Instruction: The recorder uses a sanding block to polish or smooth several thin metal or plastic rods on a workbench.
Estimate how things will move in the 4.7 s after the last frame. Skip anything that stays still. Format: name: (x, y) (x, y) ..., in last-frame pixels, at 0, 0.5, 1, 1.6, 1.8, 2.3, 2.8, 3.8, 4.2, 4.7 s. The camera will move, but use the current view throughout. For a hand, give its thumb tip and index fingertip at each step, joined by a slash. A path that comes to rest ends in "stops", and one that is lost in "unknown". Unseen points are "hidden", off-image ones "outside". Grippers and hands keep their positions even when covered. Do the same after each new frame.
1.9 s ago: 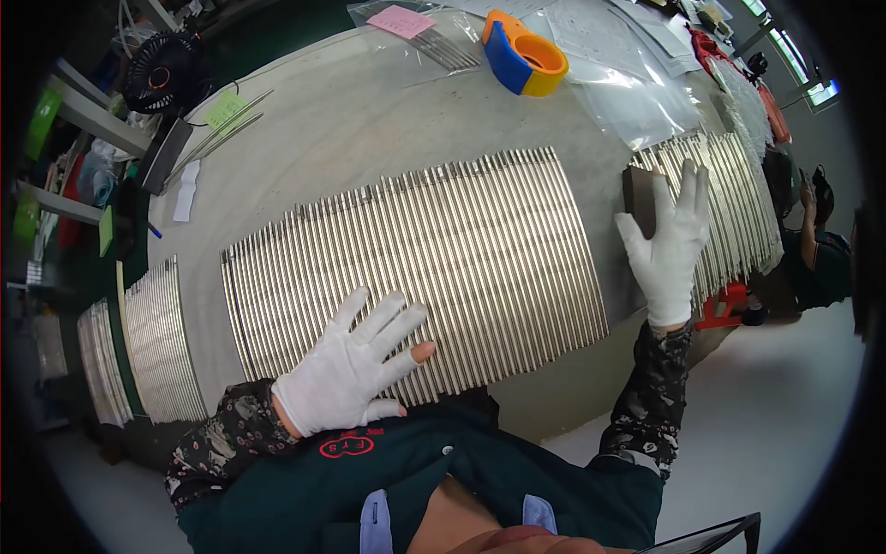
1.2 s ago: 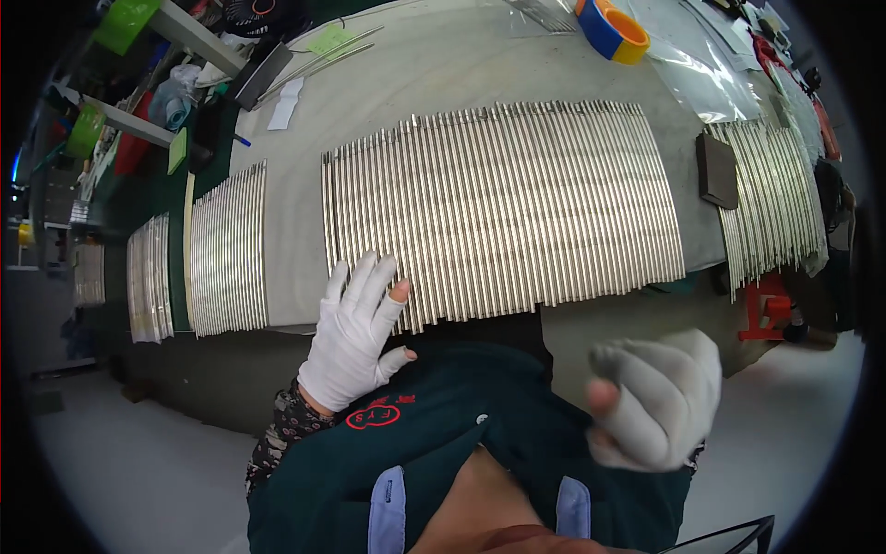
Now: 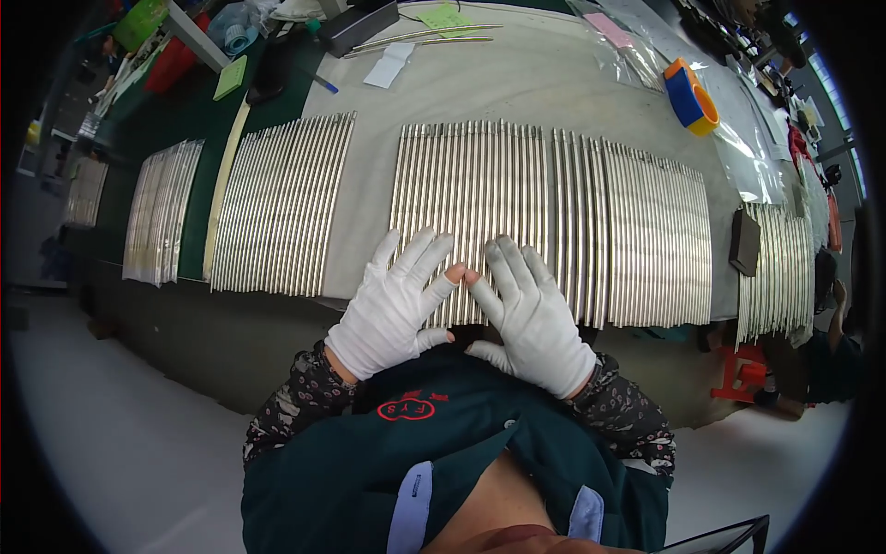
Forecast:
row of thin shiny metal rods: (543, 222) (513, 204) (524, 238) (604, 239) (640, 234) (660, 230) (629, 227) (648, 228) (641, 230) (632, 228)
left hand: (455, 341)/(474, 261) (378, 265)/(387, 179) (334, 242)/(370, 186) (426, 233)/(438, 182) (454, 221)/(452, 174) (494, 216)/(482, 173) unknown
right hand: (470, 353)/(474, 269) (588, 237)/(627, 195) (636, 248)/(668, 218) (689, 268)/(709, 249) (721, 268)/(726, 253) (719, 287)/(721, 275) (714, 287)/(715, 279) (703, 283)/(705, 269) (694, 283)/(699, 269) (684, 286)/(687, 271)

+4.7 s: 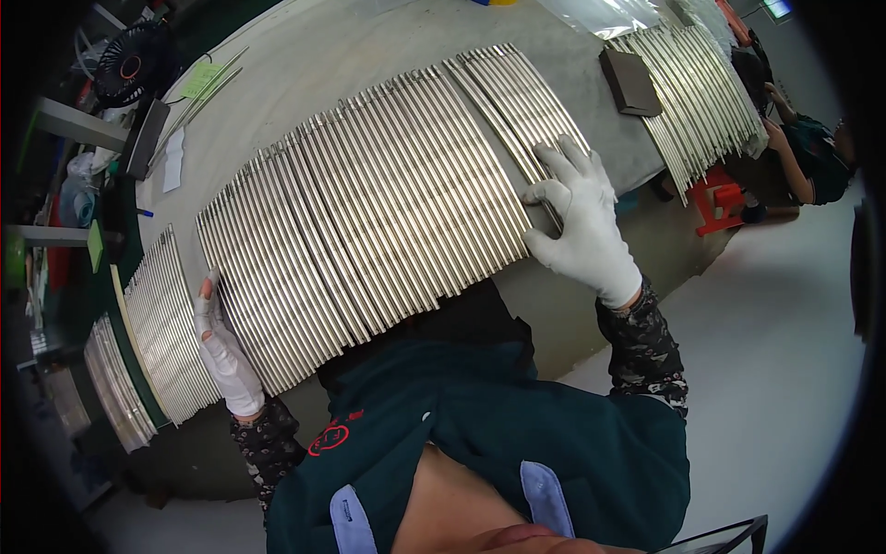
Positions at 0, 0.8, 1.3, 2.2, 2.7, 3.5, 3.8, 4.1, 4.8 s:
row of thin shiny metal rods: (388, 208) (371, 217) (358, 223) (334, 236) (317, 248) (290, 270) (264, 289) (260, 290) (231, 310)
right hand: (539, 217)/(530, 197) (521, 244)/(492, 244) (495, 264)/(465, 266) (435, 289)/(403, 295) (398, 310)/(369, 312) (351, 338)/(323, 338) (326, 348)/(304, 345) (309, 358)/(289, 353) (276, 380)/(258, 374)

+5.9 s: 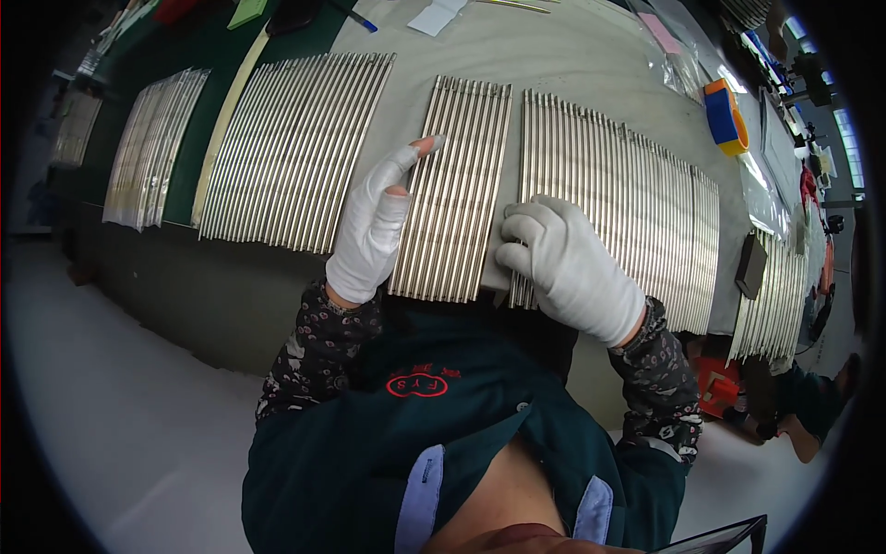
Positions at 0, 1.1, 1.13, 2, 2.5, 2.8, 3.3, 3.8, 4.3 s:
row of thin shiny metal rods: (568, 194) (584, 200) (584, 199) (612, 212) (614, 211) stops
clear plastic bag: (763, 190) (763, 190) (763, 190) (763, 190) (763, 190) (770, 195) (768, 154) (802, 134) (710, 156)
left hand: (395, 187)/(427, 138) (446, 241)/(437, 163) (439, 250)/(437, 174) (529, 255)/(536, 164) (661, 256)/(654, 186) (670, 234)/(663, 169) (679, 230)/(671, 168) (665, 235)/(669, 172) (688, 229)/(678, 173)
right hand: (509, 272)/(499, 249) (476, 260)/(464, 236) (476, 259)/(460, 231) (590, 303)/(596, 230) (758, 240)/(765, 223) (783, 207)/(785, 200) (810, 194)/(810, 196) (846, 202)/(850, 204) (771, 197)/(772, 191)

